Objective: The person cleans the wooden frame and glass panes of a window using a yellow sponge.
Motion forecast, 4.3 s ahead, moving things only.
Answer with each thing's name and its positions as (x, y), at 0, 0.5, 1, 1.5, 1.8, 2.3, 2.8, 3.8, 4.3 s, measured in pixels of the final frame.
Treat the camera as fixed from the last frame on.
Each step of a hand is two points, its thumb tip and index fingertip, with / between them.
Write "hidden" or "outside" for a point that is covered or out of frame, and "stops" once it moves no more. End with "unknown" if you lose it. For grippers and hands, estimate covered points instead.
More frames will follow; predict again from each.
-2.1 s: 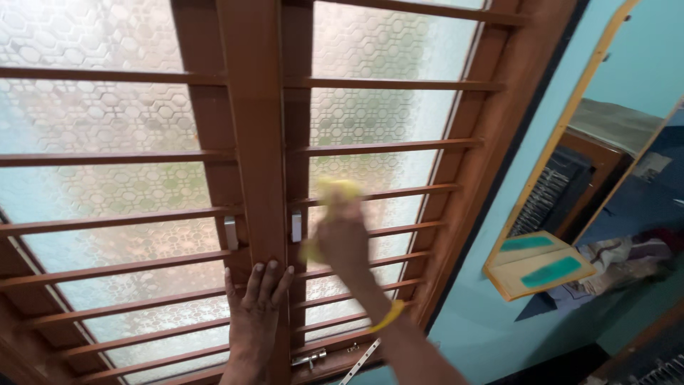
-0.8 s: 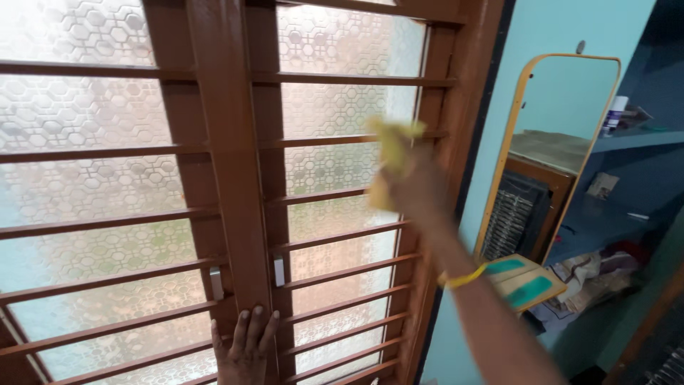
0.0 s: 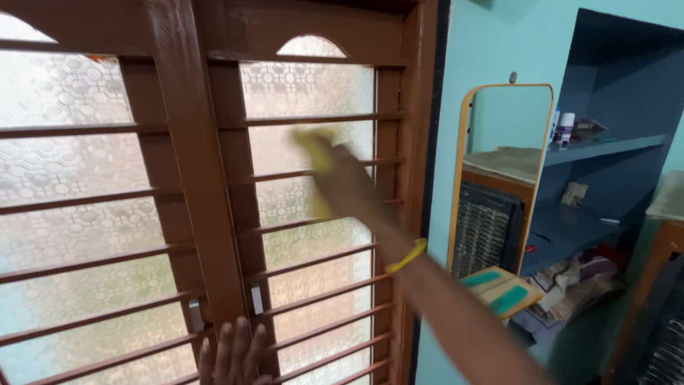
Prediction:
yellow sponge cloth: (318, 158) (334, 119) (333, 68) (278, 35) (241, 11) (377, 83) (200, 2) (218, 275) outside
left hand: (266, 359)/(252, 324) (252, 294)/(226, 256) (244, 292)/(222, 256) (242, 293)/(220, 258) (244, 291)/(223, 257) (248, 291)/(228, 256) (244, 292)/(225, 256) outside outside
right hand: (318, 178)/(310, 139) (321, 137)/(334, 101) (327, 102)/(333, 55) (259, 50)/(283, 28) (253, 40)/(227, 11) (371, 64)/(381, 61) (191, 28)/outside (212, 305)/(205, 274) outside

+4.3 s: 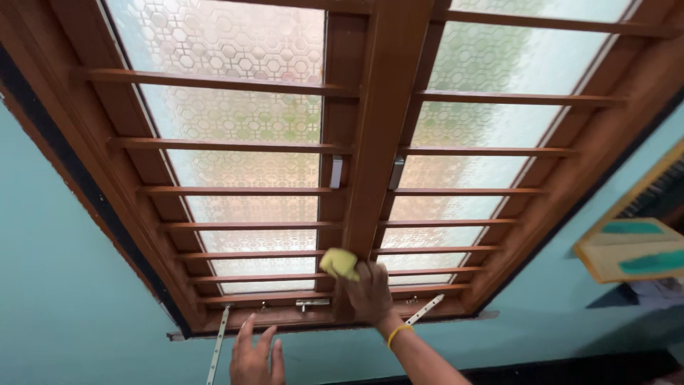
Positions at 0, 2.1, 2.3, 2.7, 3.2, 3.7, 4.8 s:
yellow sponge cloth: (340, 264) hidden hidden outside outside outside outside
right hand: (348, 281)/(338, 269) (327, 138)/(334, 83) (331, 63)/outside (348, 58)/outside (353, 61)/outside (357, 60)/(366, 5) (354, 64)/(361, 8)

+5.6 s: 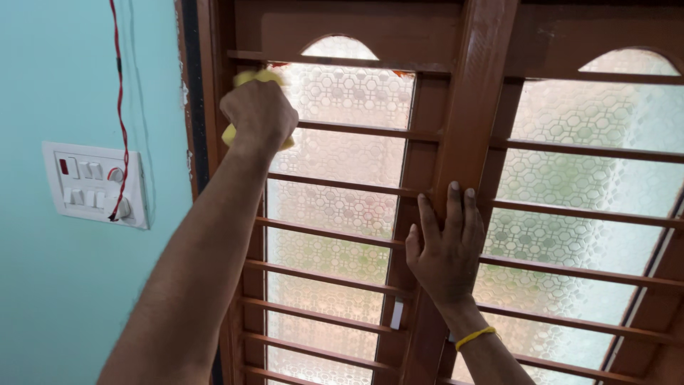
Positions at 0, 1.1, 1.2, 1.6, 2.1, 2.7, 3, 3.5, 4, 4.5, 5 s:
yellow sponge cloth: (258, 96) (260, 110) (240, 114) (411, 150) (352, 148) (282, 159) (416, 191) (246, 191) (331, 189) (349, 208) (260, 259)
left hand: (278, 114)/(261, 109) (270, 128)/(273, 103) (245, 135)/(238, 104) (382, 166)/(386, 147) (328, 165)/(357, 141) (305, 174)/(292, 180) (416, 201)/(407, 185) (257, 214)/(248, 200) (352, 197)/(334, 194) (333, 221)/(357, 218) (271, 261)/(261, 251)

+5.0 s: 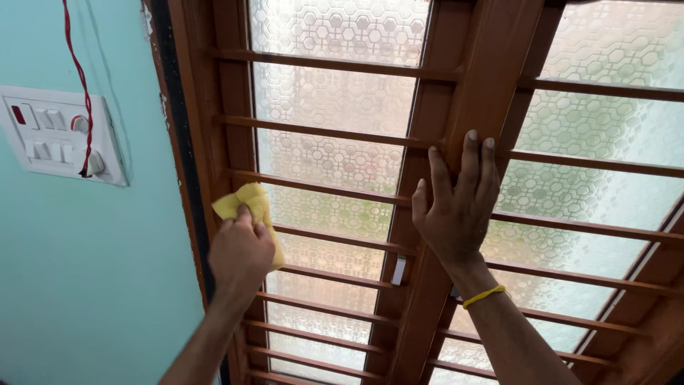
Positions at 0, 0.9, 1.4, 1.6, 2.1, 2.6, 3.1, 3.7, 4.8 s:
yellow sponge cloth: (249, 214) (328, 218) (266, 255) (302, 246) (343, 264) (276, 257) (354, 307) (370, 311) (392, 356)
left hand: (261, 217)/(250, 205) (318, 232)/(334, 226) (273, 254)/(255, 240) (308, 243)/(301, 248) (329, 283)/(343, 275) (295, 270)/(273, 250) (342, 315)/(354, 305) (369, 302)/(368, 302) (381, 338)/(381, 338)
right hand: (426, 181)/(435, 151) (454, 169)/(496, 142) (452, 172)/(492, 145) (453, 171)/(492, 145) (454, 173)/(493, 147) (458, 171)/(496, 149) (455, 169)/(491, 148) (457, 170)/(493, 149) (467, 180)/(500, 157)

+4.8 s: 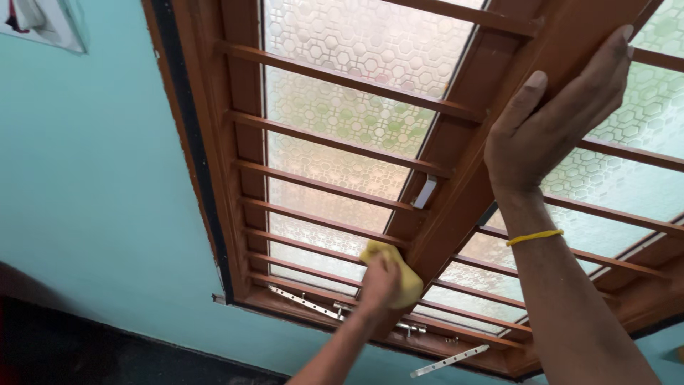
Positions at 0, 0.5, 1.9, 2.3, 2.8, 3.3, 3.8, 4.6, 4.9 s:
yellow sponge cloth: (393, 272) (273, 267) (364, 314) (279, 254) (375, 312) (291, 241) (288, 224) (258, 164) (391, 216)
left hand: (384, 255)/(383, 254) (278, 271)/(272, 261) (350, 320)/(358, 301) (289, 268)/(278, 245) (367, 302)/(362, 281) (303, 249)/(288, 227) (302, 235)/(287, 207) (283, 181)/(259, 152) (380, 223)/(378, 184)
right hand: (545, 84)/(611, 50) (539, 85)/(604, 49) (515, 111)/(585, 67) (540, 160)/(599, 128) (528, 165)/(585, 119) (522, 160)/(579, 119) stops

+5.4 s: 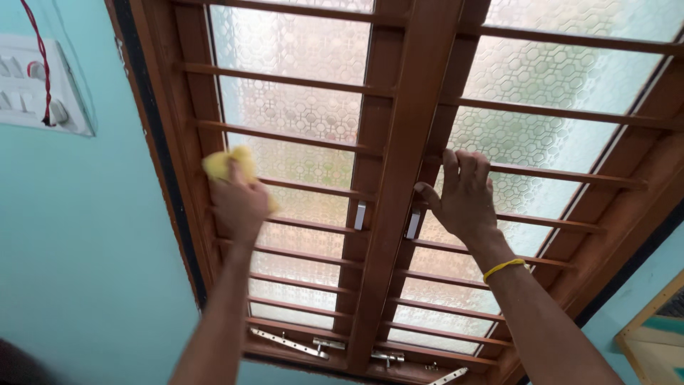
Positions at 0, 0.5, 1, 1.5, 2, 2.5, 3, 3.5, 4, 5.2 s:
yellow sponge cloth: (235, 171) (245, 155) (195, 136) (305, 135) (363, 152) outside (435, 74) (381, 278) (364, 379) (549, 32)
left hand: (252, 185)/(233, 159) (262, 172)/(243, 139) (227, 156)/(196, 127) (308, 152)/(302, 121) (363, 157)/(355, 105) outside (434, 113)/(446, 66) (385, 295)/(386, 274) (369, 367)/(376, 356) (442, 127)/(419, 86)
right hand: (416, 189)/(448, 152) (472, 243)/(477, 261) (430, 190)/(442, 172) (403, 52)/outside (419, 55)/outside (506, 73)/(539, 25) (497, 89)/(526, 42) (494, 99)/(520, 55) (497, 108)/(523, 62) (518, 68)/(574, 14)

